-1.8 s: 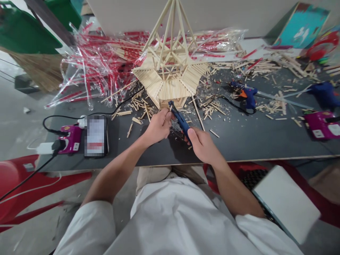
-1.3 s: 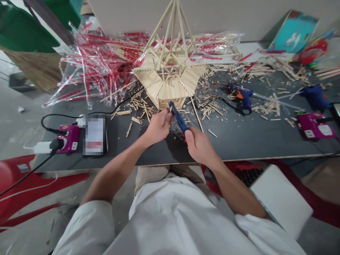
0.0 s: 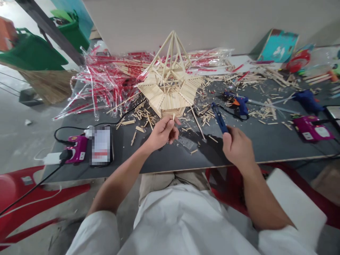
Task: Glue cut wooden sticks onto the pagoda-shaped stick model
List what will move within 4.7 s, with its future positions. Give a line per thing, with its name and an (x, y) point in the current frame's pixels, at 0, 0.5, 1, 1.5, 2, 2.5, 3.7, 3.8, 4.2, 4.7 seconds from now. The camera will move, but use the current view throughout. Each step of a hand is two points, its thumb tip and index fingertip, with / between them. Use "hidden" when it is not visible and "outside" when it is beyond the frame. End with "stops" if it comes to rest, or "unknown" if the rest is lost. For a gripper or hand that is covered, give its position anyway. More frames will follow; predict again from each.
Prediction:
blue-handled cutter: (222, 123) (229, 130) stops
short wooden stick: (173, 118) (177, 121) (180, 124) (180, 125) (182, 125) (181, 123) (174, 121) (176, 122) (180, 124) (180, 127)
left hand: (176, 121)/(178, 126) (178, 122)/(181, 126) (180, 125)/(183, 128) (181, 126)/(178, 136) (182, 128)/(178, 137) (183, 126)/(181, 133) (177, 120)/(177, 125) (179, 122)/(178, 127) (179, 126)/(178, 133) (177, 129)/(178, 134)
right hand: (224, 134)/(223, 128) (231, 139)/(242, 129) (209, 126)/(206, 127) (185, 123)/(185, 125) (186, 124)/(187, 126) (185, 125)/(189, 127) (185, 122)/(184, 121) (184, 122)/(181, 120) (182, 124)/(181, 126) (183, 126)/(183, 128)

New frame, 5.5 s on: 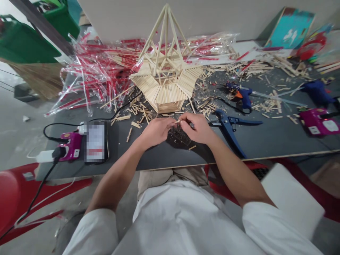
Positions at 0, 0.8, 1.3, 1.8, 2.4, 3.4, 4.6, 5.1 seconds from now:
short wooden stick: (177, 123) (176, 112) (170, 59) (165, 60) (166, 62) stops
left hand: (170, 126)/(176, 128) (173, 116)/(170, 115) (165, 64)/(167, 69) (163, 74)/(161, 61) (162, 64)/(164, 67) (164, 64)/(164, 70) (164, 64)/(164, 69) (163, 67)/(162, 71)
right hand: (182, 123)/(180, 126) (183, 117)/(179, 106) (176, 60)/(172, 64) (174, 60)/(171, 63) (172, 59)/(168, 63) (173, 61)/(168, 64) (173, 62)/(171, 64) (172, 62)/(170, 63)

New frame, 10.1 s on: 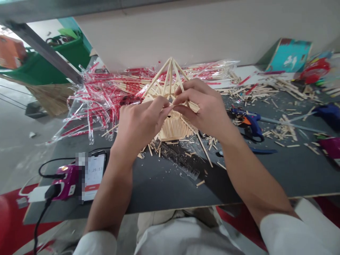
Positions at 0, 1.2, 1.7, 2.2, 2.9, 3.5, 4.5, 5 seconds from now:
left hand: (171, 109)/(165, 108) (167, 110)/(165, 107) (167, 110)/(166, 105) (164, 113)/(154, 95) (168, 109)/(163, 110) stops

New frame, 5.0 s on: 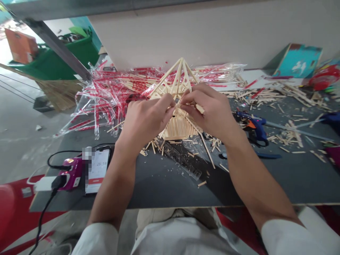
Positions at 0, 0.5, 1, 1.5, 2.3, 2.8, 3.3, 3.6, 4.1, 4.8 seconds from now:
left hand: (173, 108)/(171, 108) (172, 109)/(170, 109) (172, 109)/(170, 109) (172, 109)/(170, 109) (171, 108)/(170, 110) (171, 108)/(170, 108) (172, 108)/(171, 106) (169, 115)/(167, 98) (170, 111)/(168, 104) (167, 108)/(169, 101)

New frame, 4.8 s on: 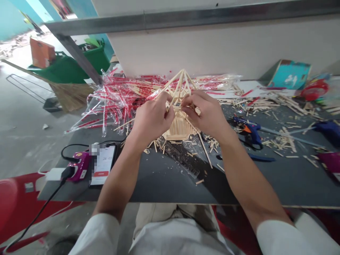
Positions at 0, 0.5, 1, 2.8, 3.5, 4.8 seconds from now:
short wooden stick: (177, 108) (177, 109) (180, 107) (184, 150) (185, 150) (189, 154)
blue hot glue gun with orange trigger: (252, 129) (252, 129) (252, 129) (269, 118) (227, 131) (219, 133)
left hand: (170, 108)/(172, 104) (173, 115)/(174, 100) (175, 111)/(177, 107) (188, 161)/(183, 154) (188, 158)/(185, 153) (190, 162)/(186, 160)
right hand: (185, 107)/(183, 109) (185, 108)/(183, 109) (184, 108)/(182, 108) (259, 128)/(269, 122) (218, 142)/(224, 139) (216, 144)/(219, 140)

